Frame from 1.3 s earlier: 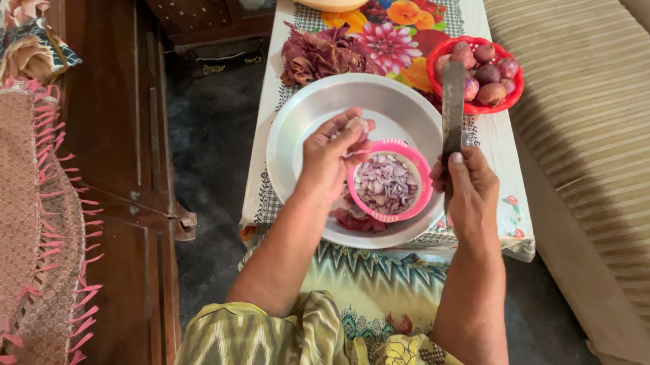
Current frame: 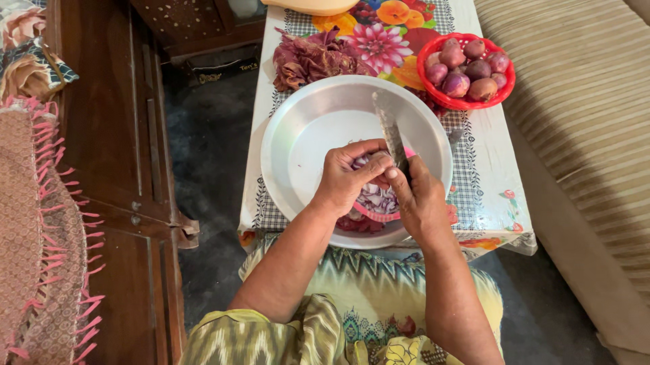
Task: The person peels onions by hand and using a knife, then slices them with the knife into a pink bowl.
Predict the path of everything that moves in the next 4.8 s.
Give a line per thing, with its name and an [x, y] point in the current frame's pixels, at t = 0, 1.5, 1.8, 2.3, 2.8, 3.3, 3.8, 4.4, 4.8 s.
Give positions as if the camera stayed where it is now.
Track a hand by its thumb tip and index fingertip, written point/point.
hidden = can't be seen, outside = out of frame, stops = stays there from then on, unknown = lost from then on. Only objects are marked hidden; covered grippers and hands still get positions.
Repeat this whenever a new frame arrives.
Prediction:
right hand: [390, 169]/[398, 175] [392, 168]/[399, 178] [395, 166]/[393, 185] [386, 171]/[403, 180] [391, 167]/[393, 170] [392, 166]/[392, 175] [389, 172]/[387, 165] [389, 170]/[392, 173] [390, 167]/[390, 174]

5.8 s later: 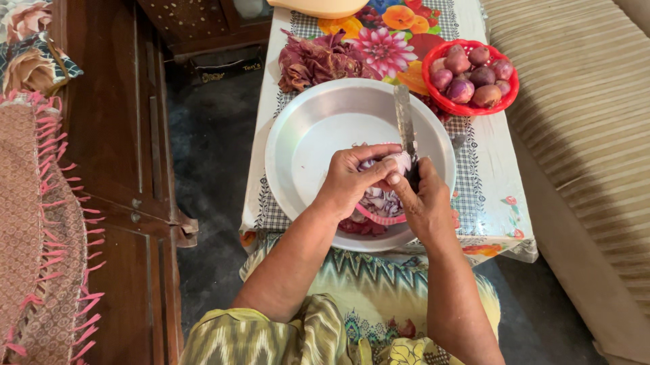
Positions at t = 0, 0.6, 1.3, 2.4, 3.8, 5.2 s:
kitchen knife with dark handle: [408, 142] [399, 146] [398, 146] [394, 144] [400, 142] [402, 141]
right hand: [391, 174]/[409, 182] [394, 172]/[403, 184] [397, 170]/[392, 182] [394, 172]/[397, 180] [388, 174]/[402, 185] [386, 177]/[405, 185]

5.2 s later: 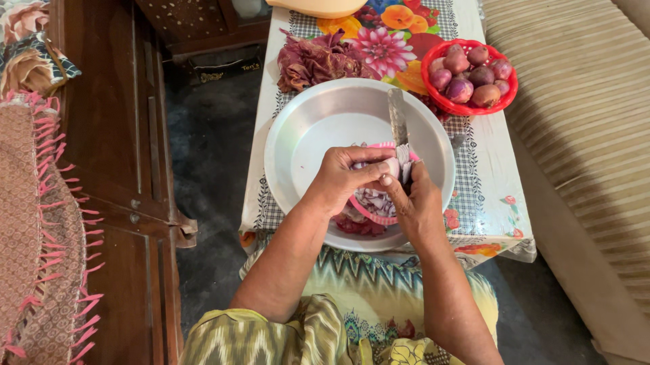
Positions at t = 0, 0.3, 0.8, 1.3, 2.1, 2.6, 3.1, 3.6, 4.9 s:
right hand: [385, 176]/[404, 184] [389, 174]/[403, 186] [390, 172]/[390, 179] [408, 171]/[401, 195] [388, 179]/[411, 178] [391, 175]/[403, 186] [389, 178]/[402, 175] [391, 176]/[404, 184] [391, 175]/[416, 183]

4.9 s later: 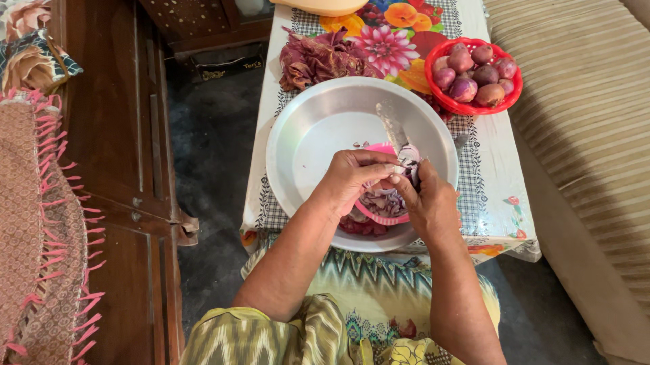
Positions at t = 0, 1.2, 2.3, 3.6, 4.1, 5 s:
right hand: [393, 176]/[417, 184] [391, 177]/[408, 177] [398, 178]/[408, 174] [400, 174]/[405, 177] [392, 181]/[415, 178] [398, 174]/[410, 180]

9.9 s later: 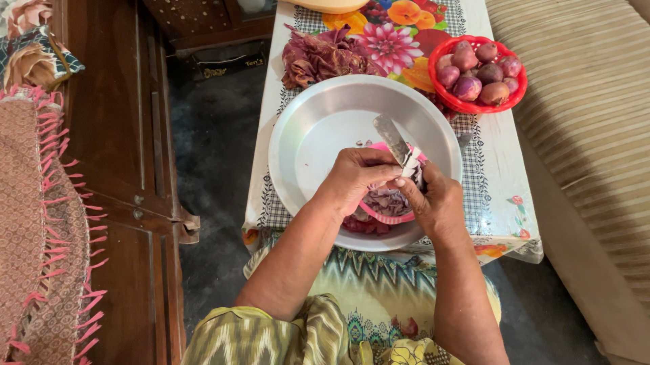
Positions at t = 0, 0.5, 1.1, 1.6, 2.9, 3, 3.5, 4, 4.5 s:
kitchen knife with dark handle: [401, 152] [401, 151] [405, 150] [404, 151] [396, 149] [397, 148] [410, 142] [408, 143] [401, 145]
peeled red onion piece: [404, 171] [401, 167] [403, 172] [401, 169] [395, 167] [397, 167] [395, 152] [401, 163] [401, 164]
left hand: [396, 170]/[399, 165] [397, 162]/[400, 153] [393, 172]/[399, 164] [395, 165]/[398, 161] [395, 164]/[400, 153] [395, 165]/[400, 154] [389, 156]/[390, 141] [396, 166]/[400, 142] [397, 164]/[399, 143]
right hand: [396, 178]/[416, 177] [403, 172]/[416, 181] [397, 180]/[419, 174] [400, 173]/[416, 172] [394, 176]/[417, 170] [395, 173]/[416, 168] [406, 168]/[423, 178] stops

